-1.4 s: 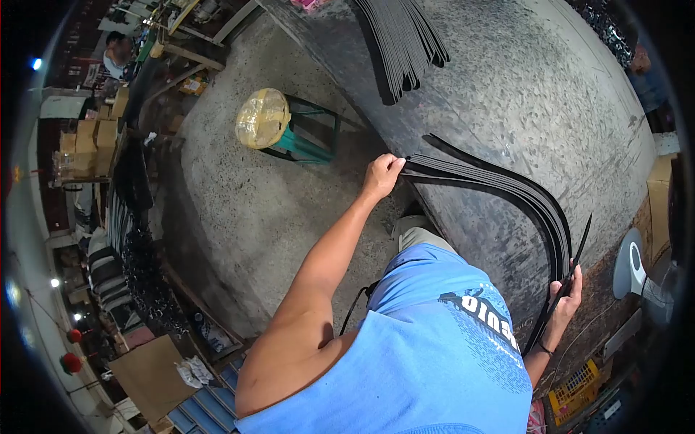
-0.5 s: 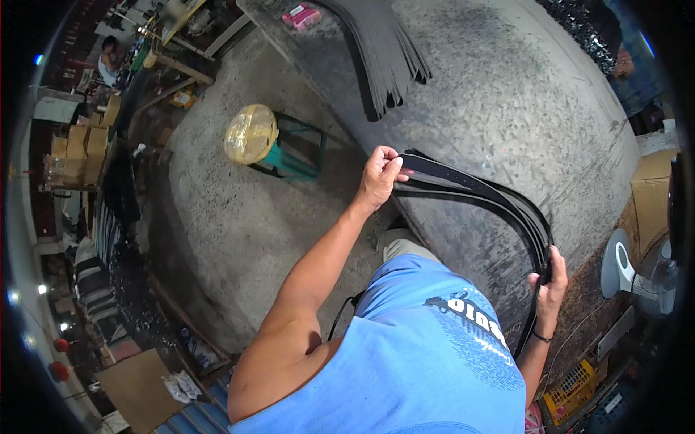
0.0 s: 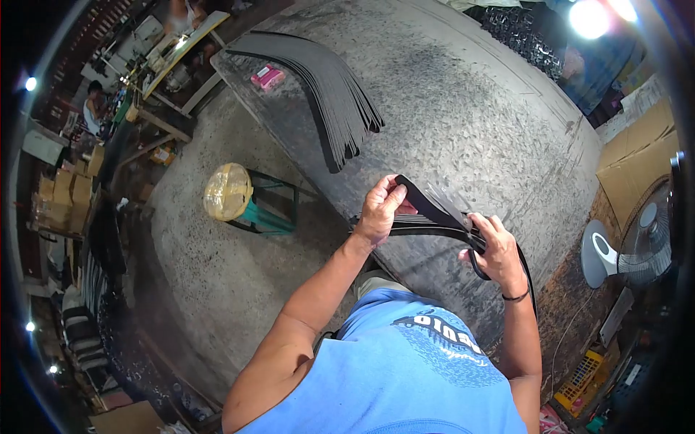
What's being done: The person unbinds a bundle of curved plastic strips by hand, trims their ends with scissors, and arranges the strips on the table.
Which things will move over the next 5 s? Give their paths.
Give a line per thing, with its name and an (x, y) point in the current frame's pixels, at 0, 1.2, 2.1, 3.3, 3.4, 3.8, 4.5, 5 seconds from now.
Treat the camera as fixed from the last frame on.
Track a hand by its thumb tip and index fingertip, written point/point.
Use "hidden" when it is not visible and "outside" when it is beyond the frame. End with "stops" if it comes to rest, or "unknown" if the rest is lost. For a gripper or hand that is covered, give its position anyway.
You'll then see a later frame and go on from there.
large black scissors: (465, 226) (456, 224) (483, 217) (521, 246) (521, 246) (520, 246) (547, 256) (530, 254)
long black plastic strip: (438, 215) (436, 220) (449, 215) (504, 243) (503, 243) (503, 245) (469, 226) (459, 226)
left hand: (402, 185)/(407, 181) (407, 194)/(413, 187) (418, 186)/(411, 167) (480, 211)/(489, 207) (479, 212)/(489, 208) (476, 215)/(486, 209) (423, 206)/(421, 196) (356, 230)/(353, 224)
right hand: (459, 256)/(475, 214) (454, 252)/(466, 212) (468, 242)/(485, 210) (516, 281)/(537, 240) (516, 281)/(536, 240) (516, 286)/(535, 241) (525, 277)/(546, 241) (514, 280)/(532, 255)

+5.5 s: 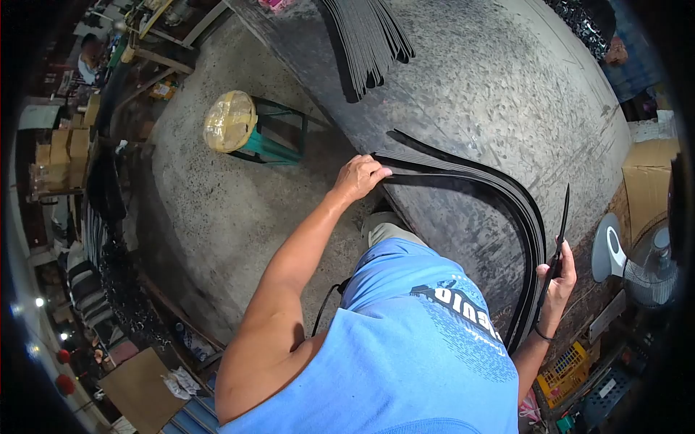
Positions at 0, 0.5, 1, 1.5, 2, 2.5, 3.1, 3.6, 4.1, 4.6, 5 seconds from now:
large black scissors: (560, 241) (554, 236) (568, 240) (566, 238) (553, 231) (553, 237) (551, 237) (537, 220) (527, 213) stops
long black plastic strip: hidden hidden hidden hidden hidden (493, 182) (480, 176) (507, 190) (511, 200) stops
left hand: (387, 172)/(378, 171) (452, 204)/(458, 168) (363, 151)/(358, 148) (377, 162)/(370, 157) (383, 155)/(375, 158) (375, 152)/(371, 151) (394, 149)/(386, 145) (484, 134)/(486, 131) (497, 150)/(501, 145) (498, 153)/(503, 147) (499, 155)/(503, 147)
right hand: (538, 262)/(559, 240) (535, 258)/(556, 234) (555, 260)/(570, 239) (547, 257)/(567, 235) (533, 255)/(553, 231) (533, 258)/(554, 235) (530, 259)/(552, 233) (512, 253)/(546, 215) (508, 241)/(541, 203) stops

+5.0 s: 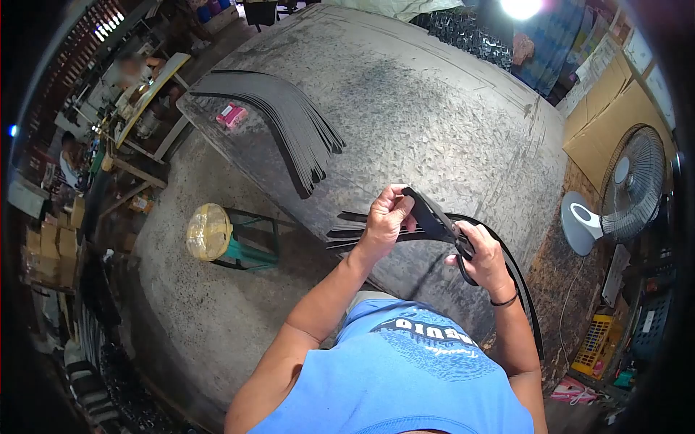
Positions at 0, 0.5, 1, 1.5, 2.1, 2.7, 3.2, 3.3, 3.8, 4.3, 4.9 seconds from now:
large black scissors: (452, 230) (450, 229) (452, 229) (468, 223) (501, 233) (481, 239) (485, 244) (485, 243) (495, 246) (494, 249) (499, 256)
long black plastic strip: (434, 228) (434, 229) (435, 229) (440, 231) (468, 225) (462, 229) (463, 230) (463, 230) (478, 230) stops
left hand: (410, 197)/(412, 191) (413, 200)/(416, 195) (415, 200)/(417, 195) (417, 194)/(419, 195) (457, 207)/(446, 203) (452, 212)/(444, 207) (453, 217)/(446, 210) (453, 217)/(446, 209) (457, 228)/(457, 220) (459, 233)/(456, 225) (459, 242)/(460, 233)
right hand: (445, 261)/(459, 222) (445, 261)/(459, 218) (447, 257)/(460, 218) (455, 252)/(473, 215) (482, 258)/(501, 222) (474, 271)/(491, 232) (477, 278)/(493, 236) (478, 279)/(493, 237) (487, 282)/(503, 239) (487, 283)/(501, 240) (497, 291)/(506, 248)

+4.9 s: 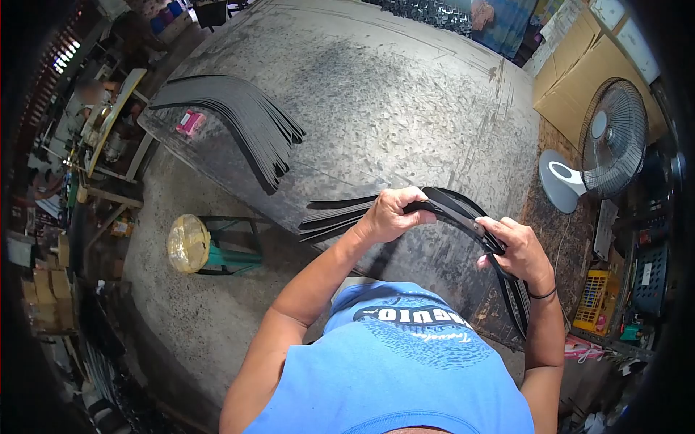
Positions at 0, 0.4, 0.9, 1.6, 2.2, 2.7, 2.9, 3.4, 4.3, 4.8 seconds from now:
large black scissors: (476, 228) (489, 213) (497, 215) (499, 214) (496, 214) (454, 206) (430, 198) (416, 197) stops
long black plastic strip: (450, 203) (424, 201) (400, 195) hidden hidden hidden hidden hidden hidden hidden
long black plastic strip: hidden hidden hidden hidden (415, 199) (393, 191) (396, 188) (392, 196) (393, 202) (400, 203)
left hand: (429, 218)/(430, 209) (406, 174)/(400, 158) (336, 172)/(327, 169) (303, 222)/(299, 223) (310, 229)/(306, 229) (325, 184)/(320, 177) (339, 169)/(337, 163) (351, 167)/(354, 160) (358, 172)/(360, 164) (365, 172)/(368, 163)
right hand: (478, 265)/(482, 219) (479, 248)/(494, 206) (486, 244)/(501, 210) (488, 238)/(501, 211) (487, 238)/(500, 210) (443, 242)/(455, 196) (427, 236)/(436, 188) (414, 229)/(422, 182) (413, 226)/(420, 183) (410, 227)/(421, 177)

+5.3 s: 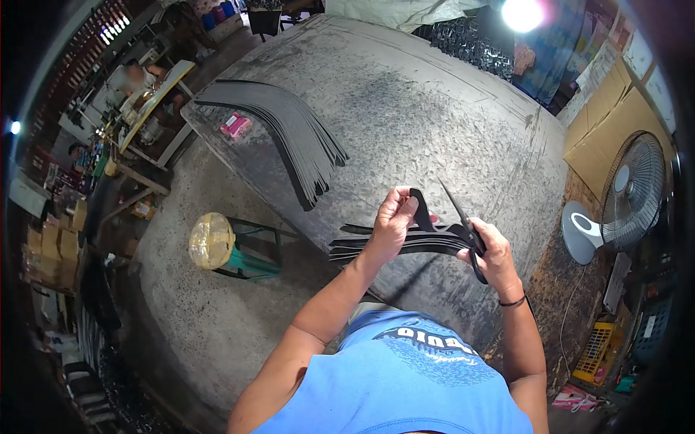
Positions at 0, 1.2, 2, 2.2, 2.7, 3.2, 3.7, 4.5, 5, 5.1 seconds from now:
large black scissors: (467, 227) (488, 252) (487, 253) (506, 240) (519, 244) (526, 250) stops
long black plastic strip: (432, 229) (463, 240) (464, 242) (451, 236) (439, 228) (462, 234) hidden hidden hidden hidden
left hand: (412, 198)/(417, 194) (436, 223)/(443, 216) (439, 226)/(445, 220) (431, 206)/(431, 200) (378, 193)/(370, 190) (349, 245)/(347, 242) (320, 237)/(320, 235) (331, 241)/(333, 241) (338, 239)/(334, 235) (340, 239)/(336, 233)
right hand: (457, 258)/(471, 220) (485, 284)/(496, 242) (486, 284)/(497, 244) (492, 271)/(507, 236) (504, 268)/(522, 240) (512, 269)/(527, 247) stops

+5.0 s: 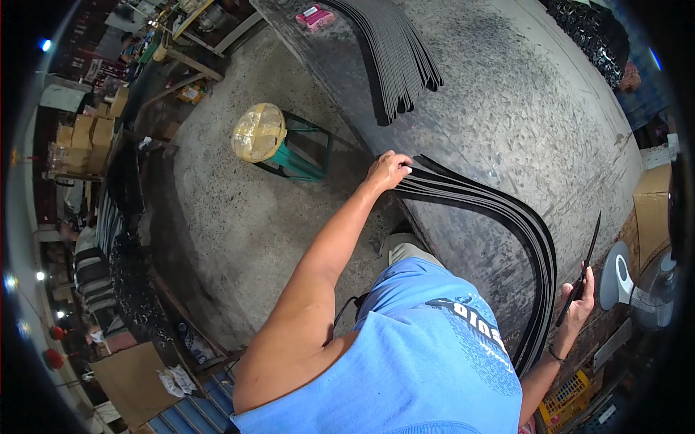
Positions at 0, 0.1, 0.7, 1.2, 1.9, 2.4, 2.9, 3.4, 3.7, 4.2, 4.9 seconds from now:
large black scissors: (584, 269) (585, 270) (581, 263) (586, 265) (581, 269) (578, 272) (581, 280) (583, 284) (582, 286) (578, 290) (559, 304)
long black plastic strip: (508, 206) (509, 206) (541, 211) (562, 237) (571, 254) (570, 254) (573, 254) (570, 258) (572, 249) (571, 242) (554, 208)
left hand: (408, 168)/(404, 163) (411, 169)/(407, 161) (519, 142)/(517, 143) (568, 183)/(570, 187) (561, 223)/(566, 220) (560, 226)/(564, 223) (558, 235)/(560, 230) (559, 237)/(559, 223) (554, 240)/(565, 217) (555, 244)/(566, 221) (464, 170)/(462, 167)
right hand: (568, 282)/(585, 267) (569, 282)/(586, 266) (559, 280)/(584, 259) (561, 290)/(591, 258) (563, 296)/(593, 263) (560, 299)/(589, 266) (560, 310)/(589, 274) (561, 313)/(589, 277) (562, 317)/(590, 280) (559, 321)/(585, 282) (537, 322)/(562, 301)

